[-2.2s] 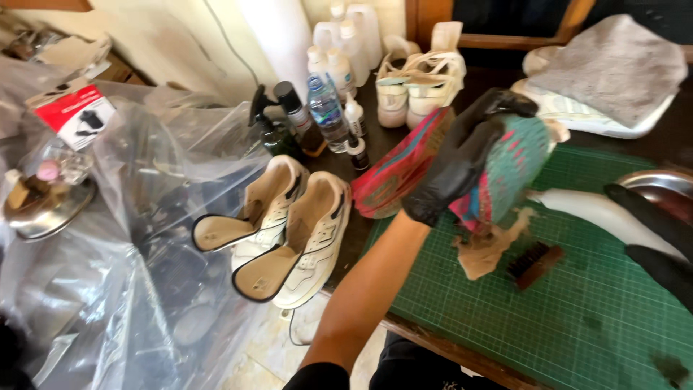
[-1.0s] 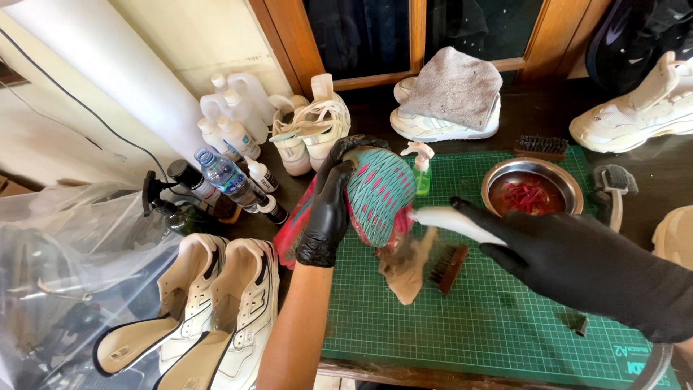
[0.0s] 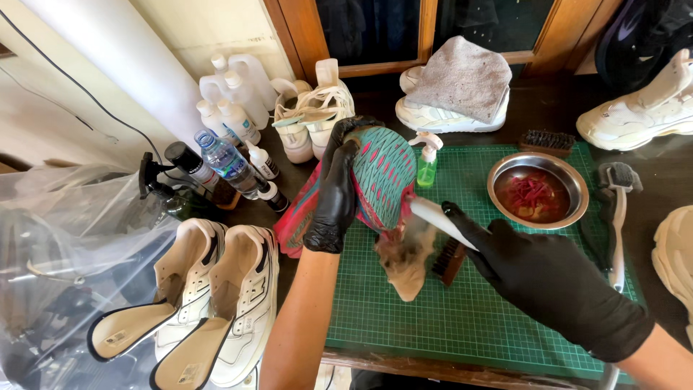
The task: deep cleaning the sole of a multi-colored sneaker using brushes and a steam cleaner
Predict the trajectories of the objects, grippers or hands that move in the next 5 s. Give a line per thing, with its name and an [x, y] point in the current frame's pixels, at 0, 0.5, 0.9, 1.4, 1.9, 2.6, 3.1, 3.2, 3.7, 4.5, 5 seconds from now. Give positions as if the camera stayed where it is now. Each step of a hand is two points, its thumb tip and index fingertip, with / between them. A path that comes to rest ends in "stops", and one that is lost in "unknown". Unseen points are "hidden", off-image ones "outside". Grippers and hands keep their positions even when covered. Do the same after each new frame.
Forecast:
pink and teal sneaker: [382, 179] [382, 177] [380, 177] [382, 178] [377, 179] [357, 184] [356, 191] [357, 191] [358, 189] [366, 185] [380, 182]
white steam cleaner nozzle with hose: [444, 222] [442, 227] [447, 226] [441, 242] [441, 238] [440, 240] [458, 222] [458, 217] [457, 231] [446, 228] [451, 232]
left hand: [350, 145]/[347, 119] [348, 145]/[345, 123] [344, 144]/[343, 122] [343, 144]/[344, 123] [338, 142]/[345, 126] [317, 140]/[331, 126] [315, 146]/[328, 133] [316, 145]/[328, 133] [322, 145]/[334, 134] [332, 148]/[340, 138] [345, 147]/[351, 138]
right hand: [475, 246]/[448, 207] [474, 251]/[445, 212] [480, 260]/[453, 209] [476, 274]/[444, 224] [469, 266]/[441, 220] [459, 259]/[447, 242] [479, 240]/[456, 202] [482, 240]/[458, 199] [476, 247]/[455, 220] [470, 250]/[449, 221] [479, 260]/[447, 212]

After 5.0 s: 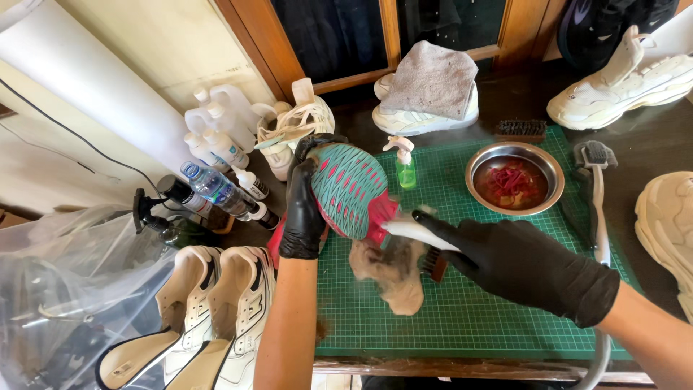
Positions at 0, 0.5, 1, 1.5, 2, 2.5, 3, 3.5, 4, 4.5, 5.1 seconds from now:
pink and teal sneaker: [352, 193] [348, 191] [348, 194] [345, 186] [355, 184] [357, 189] [347, 199] [350, 199] [351, 197] [328, 200] [330, 199]
white steam cleaner nozzle with hose: [420, 233] [423, 215] [423, 231] [413, 243] [428, 225] [428, 201] [431, 208] [438, 206] [439, 206] [439, 217] [445, 219]
left hand: [313, 165]/[320, 154] [310, 162]/[317, 152] [305, 163]/[310, 155] [303, 153]/[298, 134] [318, 150]/[313, 131] [323, 155]/[335, 132] [308, 167]/[320, 147] [310, 164]/[323, 141] [309, 166]/[324, 142] [282, 161]/[296, 140] [288, 159]/[288, 143]
right hand: [449, 256]/[414, 213] [451, 241]/[420, 196] [445, 253]/[416, 211] [446, 269]/[410, 221] [473, 263]/[435, 210] [475, 234]/[426, 178] [466, 239]/[427, 190] [472, 234]/[436, 184] [474, 233]/[437, 185] [463, 236]/[433, 199] [465, 236]/[439, 202]

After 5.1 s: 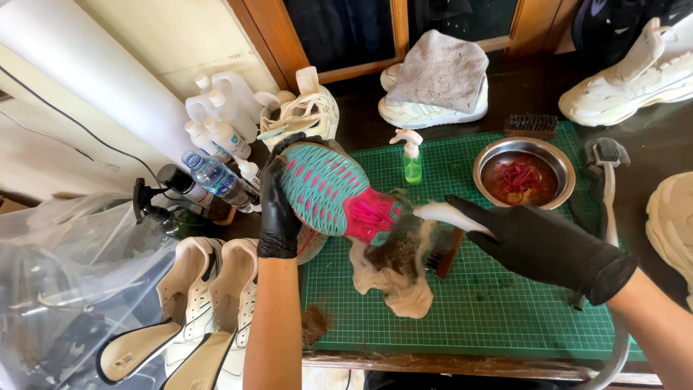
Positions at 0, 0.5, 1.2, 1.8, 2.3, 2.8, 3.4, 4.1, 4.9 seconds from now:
pink and teal sneaker: [335, 194] [332, 196] [322, 206] [323, 213] [323, 216] [316, 201] [305, 203] [328, 203] [315, 198]
white steam cleaner nozzle with hose: [453, 217] [446, 217] [471, 212] [489, 219] [483, 226] [485, 226] [475, 240] hidden hidden
left hand: [293, 152]/[293, 135] [288, 150]/[279, 139] [255, 174]/[250, 159] [247, 179]/[259, 166] [247, 185]/[260, 171] [251, 171]/[244, 156] [261, 166]/[253, 155] [300, 166]/[285, 152] [275, 160]/[263, 146]
right hand: [473, 234]/[447, 198] [464, 235]/[442, 198] [484, 232]/[464, 195] [505, 246]/[484, 200] [499, 250]/[479, 204] [510, 259]/[482, 210] [500, 270]/[476, 216] unknown

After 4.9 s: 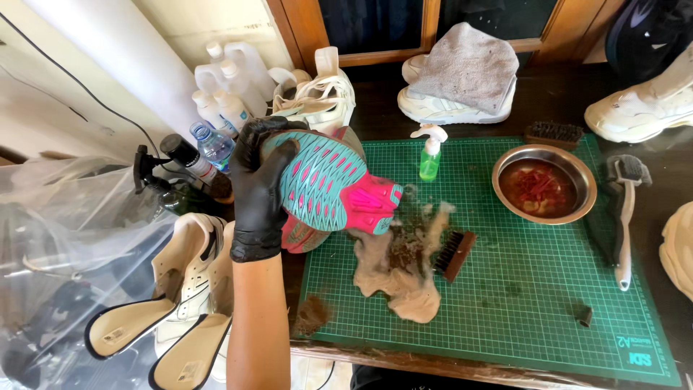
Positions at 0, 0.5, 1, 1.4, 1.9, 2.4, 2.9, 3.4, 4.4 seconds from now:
pink and teal sneaker: [334, 185] [347, 191] [340, 187] [345, 195] [433, 219] [495, 168] [439, 211] [416, 221] [397, 237]
wooden scrub brush: [454, 255] [450, 255] [504, 260] stops
left hand: [296, 140]/[285, 123] [309, 149]/[302, 136] [289, 154]/[278, 138] [300, 169]/[282, 146] [357, 240]/[341, 214] [412, 289]/[403, 245] [450, 235]/[443, 158] [403, 258]/[394, 170] [377, 280]/[361, 206]

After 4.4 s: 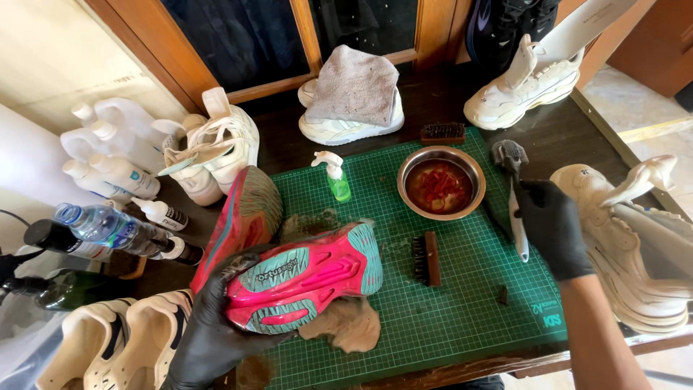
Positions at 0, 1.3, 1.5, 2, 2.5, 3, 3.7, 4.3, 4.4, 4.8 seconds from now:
pink and teal sneaker: [305, 278] [312, 278] [314, 280] [312, 281] [307, 284] [304, 291] [286, 282] [298, 278] [296, 278] [289, 281]
small black detailing brush: [513, 186] [458, 188] [438, 183] [455, 180] [439, 180] [423, 196] [336, 258] [329, 258] [328, 259] [325, 263]
small green spray bottle: [337, 179] [337, 179] [337, 179] [337, 179] [337, 179] [337, 179] [337, 179] [337, 179] [337, 179] [360, 175]
left hand: [294, 330]/[259, 257] [304, 331]/[270, 251] [310, 333]/[273, 261] [304, 335]/[263, 266] [302, 337]/[262, 271] [300, 343]/[260, 274] [274, 333]/[234, 264] [275, 335]/[239, 276] [276, 335]/[238, 274] [275, 333]/[240, 268]
right hand: [516, 186]/[512, 197] [469, 191]/[469, 189] [454, 191]/[458, 192] [466, 186]/[474, 186] [454, 177]/[450, 174] [435, 203]/[433, 195] [347, 265]/[339, 251] [344, 193]/[341, 166] [328, 186]/[328, 146] [315, 183]/[312, 177]

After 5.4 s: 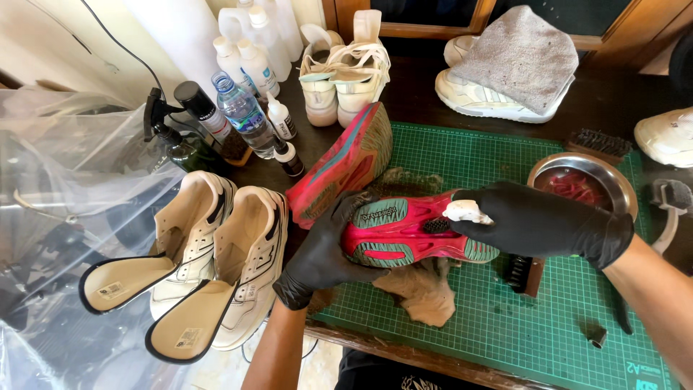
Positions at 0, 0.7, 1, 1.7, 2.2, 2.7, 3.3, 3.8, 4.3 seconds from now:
pink and teal sneaker: [414, 231] [416, 228] [420, 229] [424, 229] [398, 235] [420, 232] [415, 234] [417, 231] [504, 226]
small black detailing brush: [437, 225] [439, 225] [462, 226] [463, 226] [465, 228] [467, 231] [449, 230] [564, 217] [672, 165]
small green spray bottle: [472, 214] [476, 217] [556, 217] [576, 270] [444, 235] [487, 144] [502, 142] stops
left hand: [388, 270]/[375, 194] [389, 269]/[375, 194] [382, 271]/[370, 201] [382, 271]/[368, 203] [390, 275]/[376, 203] [381, 276]/[366, 203] [381, 279]/[372, 202] [382, 293]/[354, 212] [450, 330]/[411, 269]
right hand: [453, 224]/[462, 234] [458, 225]/[479, 236] [512, 213]/[509, 210] [535, 255]/[537, 264] [426, 238]/[427, 232] [471, 125]/[473, 123] [474, 226]/[474, 208] [547, 231]/[552, 229] [585, 191]/[583, 166]

